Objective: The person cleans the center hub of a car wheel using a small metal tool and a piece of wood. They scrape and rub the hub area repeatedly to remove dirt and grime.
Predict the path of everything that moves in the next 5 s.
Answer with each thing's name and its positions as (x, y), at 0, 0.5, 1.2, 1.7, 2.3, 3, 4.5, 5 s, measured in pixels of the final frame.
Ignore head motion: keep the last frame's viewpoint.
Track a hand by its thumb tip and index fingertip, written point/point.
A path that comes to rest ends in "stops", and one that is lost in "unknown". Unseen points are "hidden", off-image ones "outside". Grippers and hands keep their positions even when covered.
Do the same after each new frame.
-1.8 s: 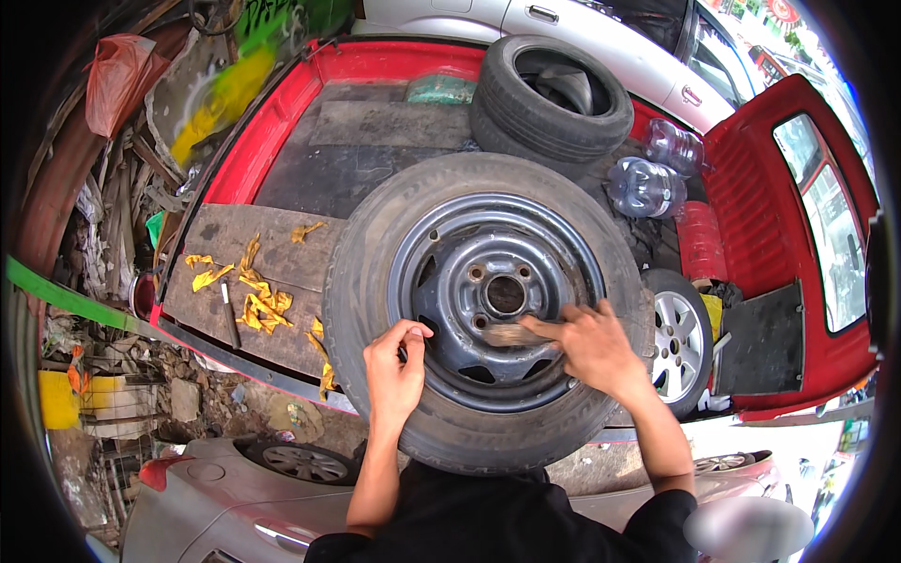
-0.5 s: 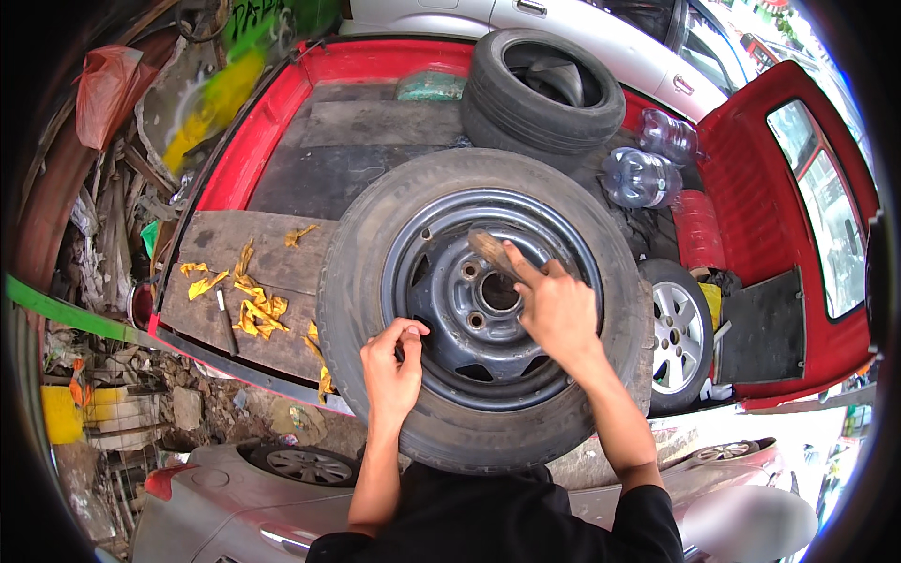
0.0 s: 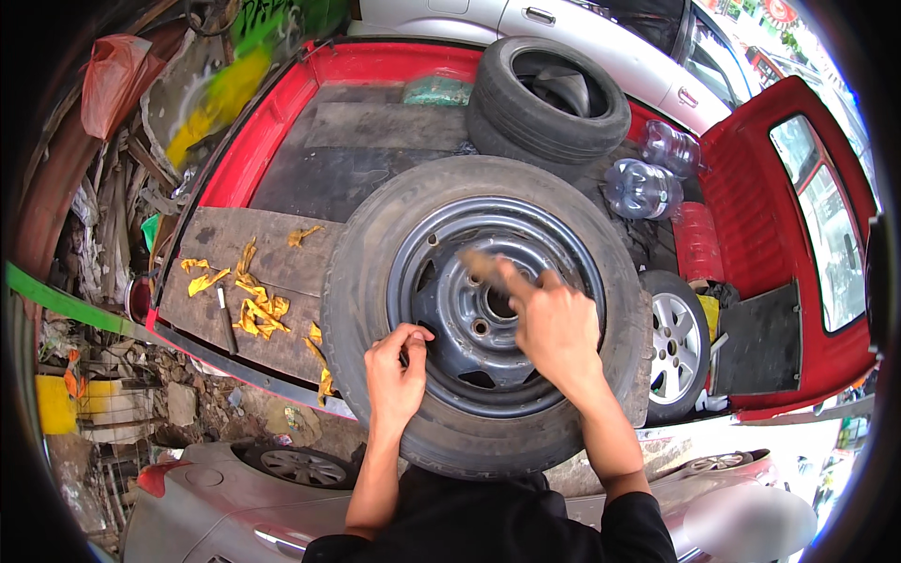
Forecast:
wooden-handled wire brush: (507, 286) (502, 266) (494, 264) (520, 256) (533, 252) (563, 297) (539, 287) (538, 319)
left hand: (416, 330)/(428, 336) (417, 331)/(428, 336) (410, 330)/(421, 334) (413, 338)/(421, 339) (419, 335)/(424, 337) (417, 332)/(425, 338) (430, 339)/(431, 345) (442, 343)/(441, 348)
right hand: (517, 307)/(501, 266) (528, 274)/(493, 257) (489, 262)/(486, 256) (511, 254)/(512, 248) (517, 253)/(516, 242) (565, 294)/(568, 272) (535, 303)/(550, 273) (529, 321)/(555, 296)

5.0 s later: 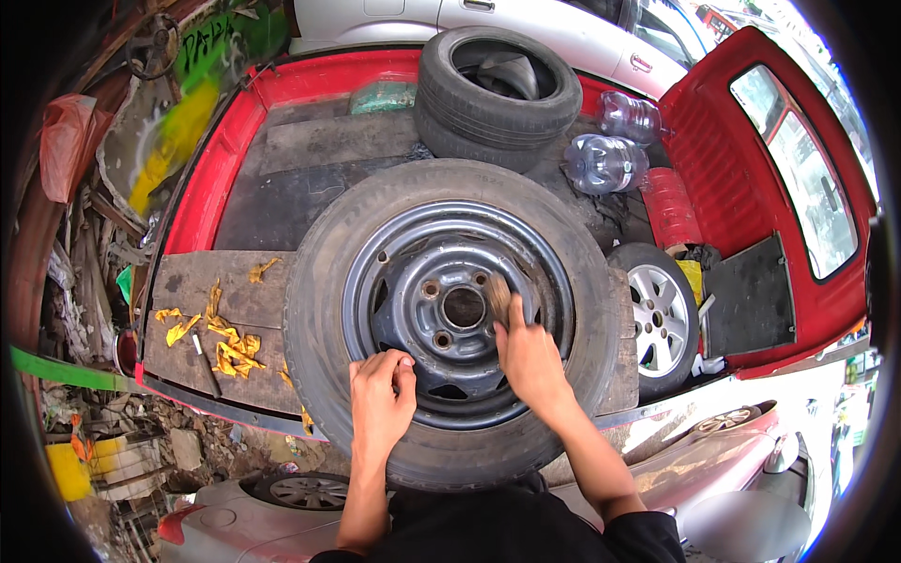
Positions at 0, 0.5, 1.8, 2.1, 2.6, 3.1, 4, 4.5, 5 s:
wooden-handled wire brush: (505, 320) (501, 322) (514, 308) (508, 317) (532, 296) (485, 336) (512, 330) (487, 338) (452, 329)
left hand: (407, 361)/(408, 366) (403, 360)/(405, 365) (394, 357)/(398, 362) (400, 359)/(405, 363) (401, 356)/(405, 362) (401, 357)/(406, 363) (397, 357)/(402, 362) (391, 356)/(397, 358) (391, 352)/(394, 357)
right hand: (496, 323)/(520, 293) (490, 330)/(519, 299) (514, 328)/(501, 308) (514, 343)/(501, 326) (514, 315)/(511, 295) (481, 359)/(479, 339) (482, 335)/(499, 327) (462, 356)/(482, 334) (441, 330)/(462, 323)

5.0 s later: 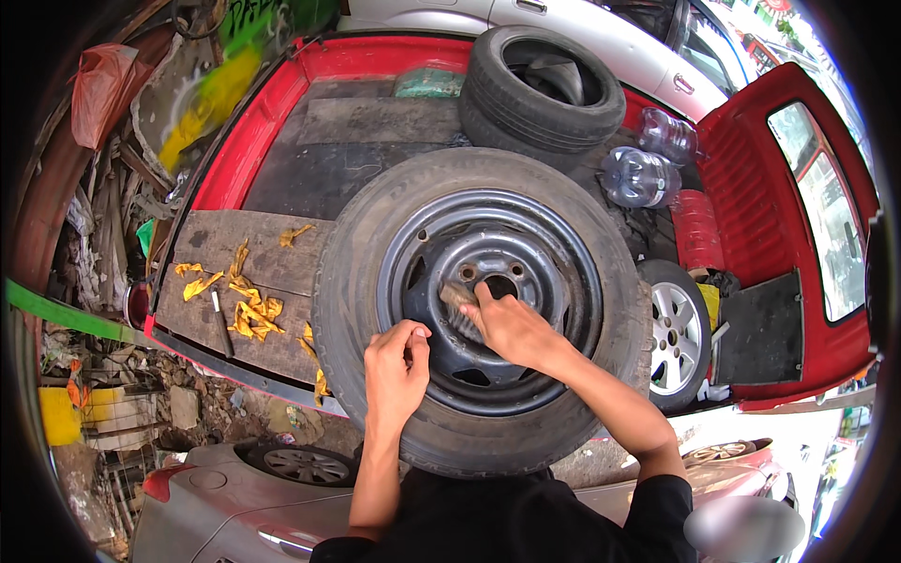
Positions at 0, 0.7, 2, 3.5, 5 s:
wooden-handled wire brush: (481, 315) (517, 311) (534, 244) (545, 267) (571, 284)
right hand: (471, 315)/(491, 311) (491, 308)/(486, 272) (533, 248)/(531, 211) (551, 279)/(539, 238) (561, 300)/(531, 285)

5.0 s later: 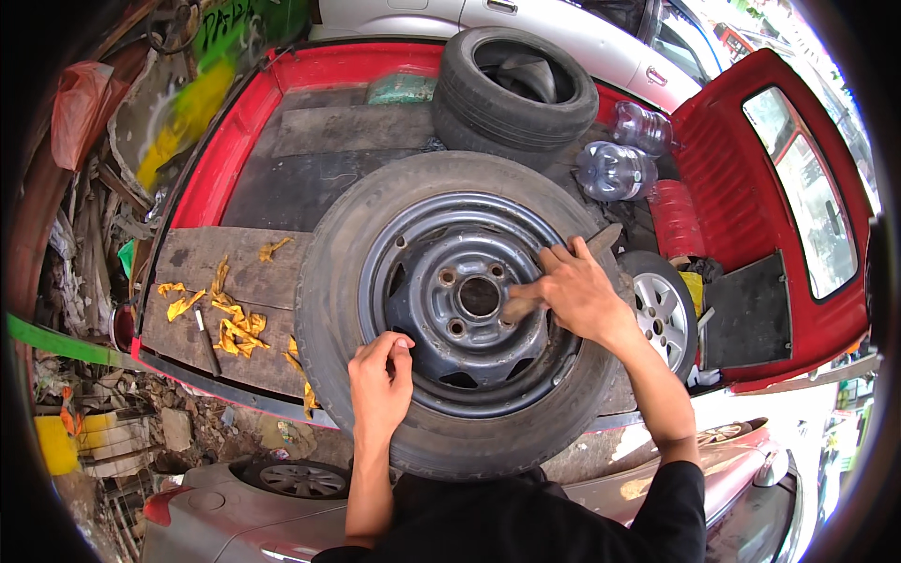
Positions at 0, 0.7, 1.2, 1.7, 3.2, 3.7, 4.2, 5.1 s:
wooden-handled wire brush: (552, 281) (534, 281) (535, 291) (548, 260) (505, 312) (521, 289) (525, 261) (529, 274)
left hand: (402, 341)/(406, 347) (403, 339)/(407, 343) (408, 340)/(410, 347) (405, 340)/(407, 346) (440, 369)/(445, 370) (444, 372)/(449, 374) (446, 368)/(453, 368) (453, 369)/(459, 369)
right hand: (543, 298)/(511, 285) (525, 304)/(496, 303) (532, 295)/(512, 299) (539, 291)/(501, 284) (495, 334)/(483, 318) (500, 315)/(494, 305) (502, 295)/(496, 284) (511, 300)/(510, 295)

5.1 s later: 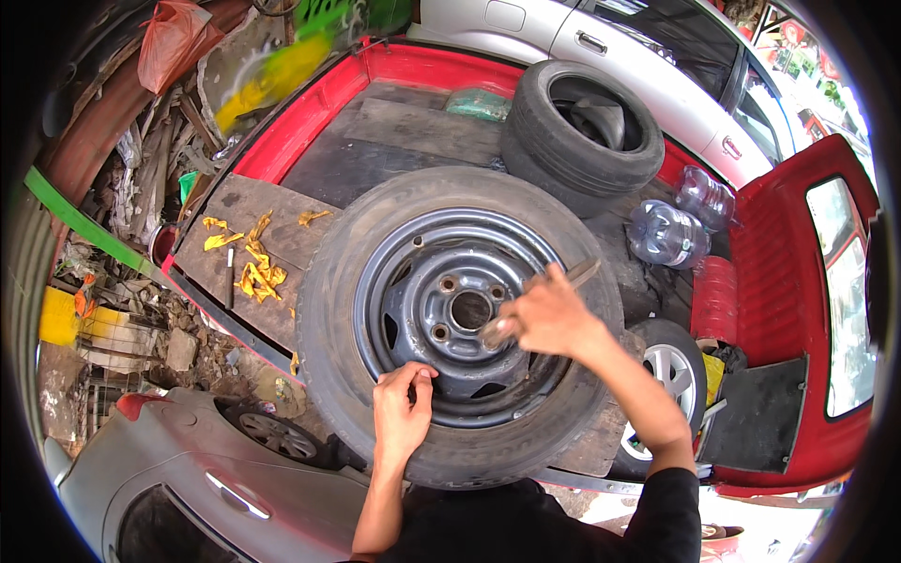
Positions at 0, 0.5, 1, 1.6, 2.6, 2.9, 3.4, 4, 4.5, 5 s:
wooden-handled wire brush: (532, 305) (554, 283) (554, 281) (519, 266) (540, 290) (524, 276) (521, 279) (538, 299) (528, 298) (529, 299)
right hand: (505, 324)/(509, 320) (507, 314)/(519, 299) (516, 293)/(536, 283) (499, 280)/(484, 246) (524, 302)/(510, 274) (503, 286)/(490, 256) (511, 290)/(491, 262) (532, 310)/(513, 284) (520, 309)/(497, 275) (522, 310)/(504, 277)

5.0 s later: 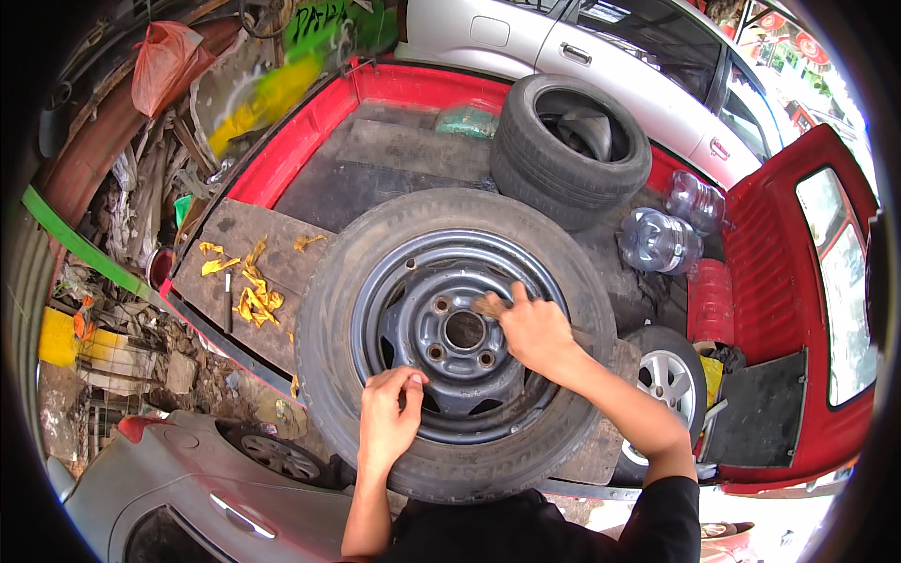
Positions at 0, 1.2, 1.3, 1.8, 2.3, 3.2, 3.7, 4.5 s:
wooden-handled wire brush: (522, 315) (497, 297) (489, 294) (480, 297) (485, 298) (516, 303) (512, 302) (507, 300)
right hand: (515, 327)/(497, 295) (485, 305)/(475, 278) (476, 302)/(467, 275) (469, 305)/(459, 278) (467, 309)/(460, 280) (489, 312)/(485, 286) stops

